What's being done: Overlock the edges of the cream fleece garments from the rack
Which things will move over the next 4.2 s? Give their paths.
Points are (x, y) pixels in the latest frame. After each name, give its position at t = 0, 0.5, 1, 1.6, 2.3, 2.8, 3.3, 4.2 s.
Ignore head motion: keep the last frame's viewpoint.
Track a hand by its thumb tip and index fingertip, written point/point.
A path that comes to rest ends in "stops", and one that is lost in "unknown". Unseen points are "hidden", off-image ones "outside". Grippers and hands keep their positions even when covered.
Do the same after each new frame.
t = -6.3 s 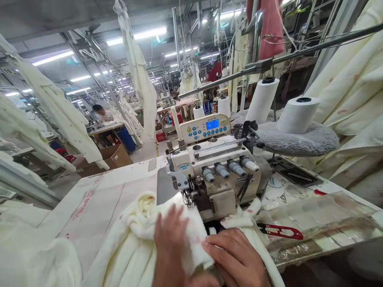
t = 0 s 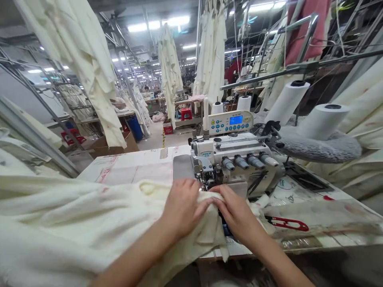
cream fleece garment: (102, 227) (118, 223) (121, 223) (131, 224) (126, 223) (121, 231) (123, 228) (98, 225)
left hand: (199, 189)/(196, 184) (200, 190)/(199, 194) (197, 188)/(197, 193) (200, 190)/(197, 195) (208, 239)/(217, 230) (214, 248)/(222, 241) (191, 225)/(207, 207) (182, 178)/(189, 169)
right hand: (213, 195)/(208, 194) (215, 189)/(213, 195) (220, 194)/(218, 191) (218, 207)/(216, 206) (221, 242)/(218, 243) (228, 249)/(218, 242) (231, 228)/(223, 225) (213, 217)/(208, 214)

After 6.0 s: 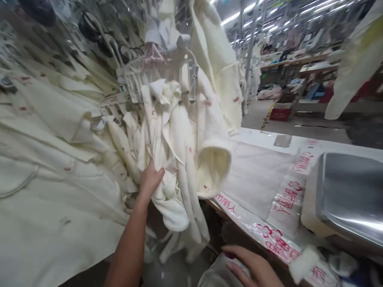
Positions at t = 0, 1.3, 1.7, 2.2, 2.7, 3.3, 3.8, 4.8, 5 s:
cream fleece garment: (171, 163) (207, 197) (201, 174) (206, 177) (209, 172) (210, 173) (211, 179) (207, 178) (207, 179)
left hand: (161, 168)/(157, 162) (267, 143)/(258, 145) outside outside outside outside outside outside outside

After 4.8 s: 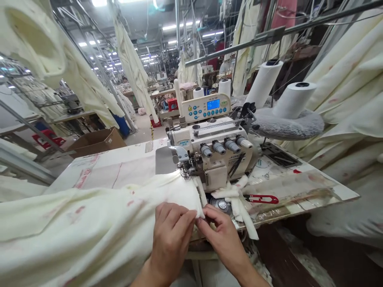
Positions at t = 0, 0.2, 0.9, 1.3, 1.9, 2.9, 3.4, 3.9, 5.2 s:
cream fleece garment: (96, 231) (97, 232) (96, 227) (86, 221) (70, 242) (78, 234) (60, 232) stops
cream fleece garment: hidden hidden hidden hidden hidden hidden hidden outside (49, 253)
left hand: (190, 216)/(196, 214) (190, 222)/(197, 214) (173, 166)/(169, 164) (168, 153)/(166, 152) (189, 210)/(184, 219) (207, 227)/(204, 220) unknown
right hand: (197, 217)/(199, 229) (198, 224)/(198, 233) (199, 191)/(194, 191) (197, 193)/(192, 188) (193, 192)/(197, 207) (218, 203)/(215, 208) unknown

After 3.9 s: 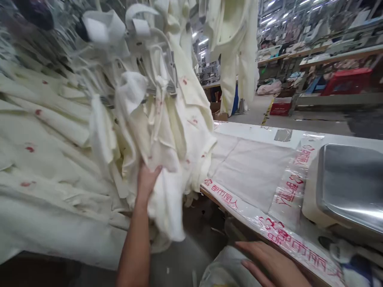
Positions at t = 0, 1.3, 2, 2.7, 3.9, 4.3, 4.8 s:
cream fleece garment: (153, 159) (196, 166) (210, 179) (204, 168) (212, 172) stops
left hand: (159, 166)/(150, 160) (170, 195)/(169, 198) (323, 93)/(300, 129) outside outside outside outside
right hand: (246, 260)/(237, 245) (280, 206)/(246, 197) outside outside outside outside outside

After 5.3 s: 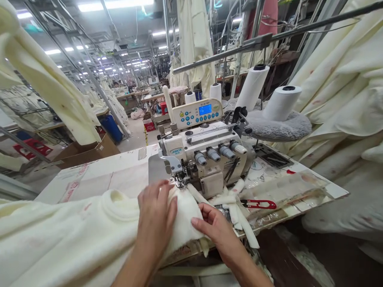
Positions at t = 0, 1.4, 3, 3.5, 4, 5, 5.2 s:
cream fleece garment: (90, 239) (87, 245) (48, 272) (45, 238) stops
left hand: (177, 203)/(178, 195) (167, 180)/(165, 176) (136, 239)/(135, 218) unknown
right hand: (192, 220)/(191, 217) (200, 214)/(193, 213) (210, 231)/(208, 209) unknown

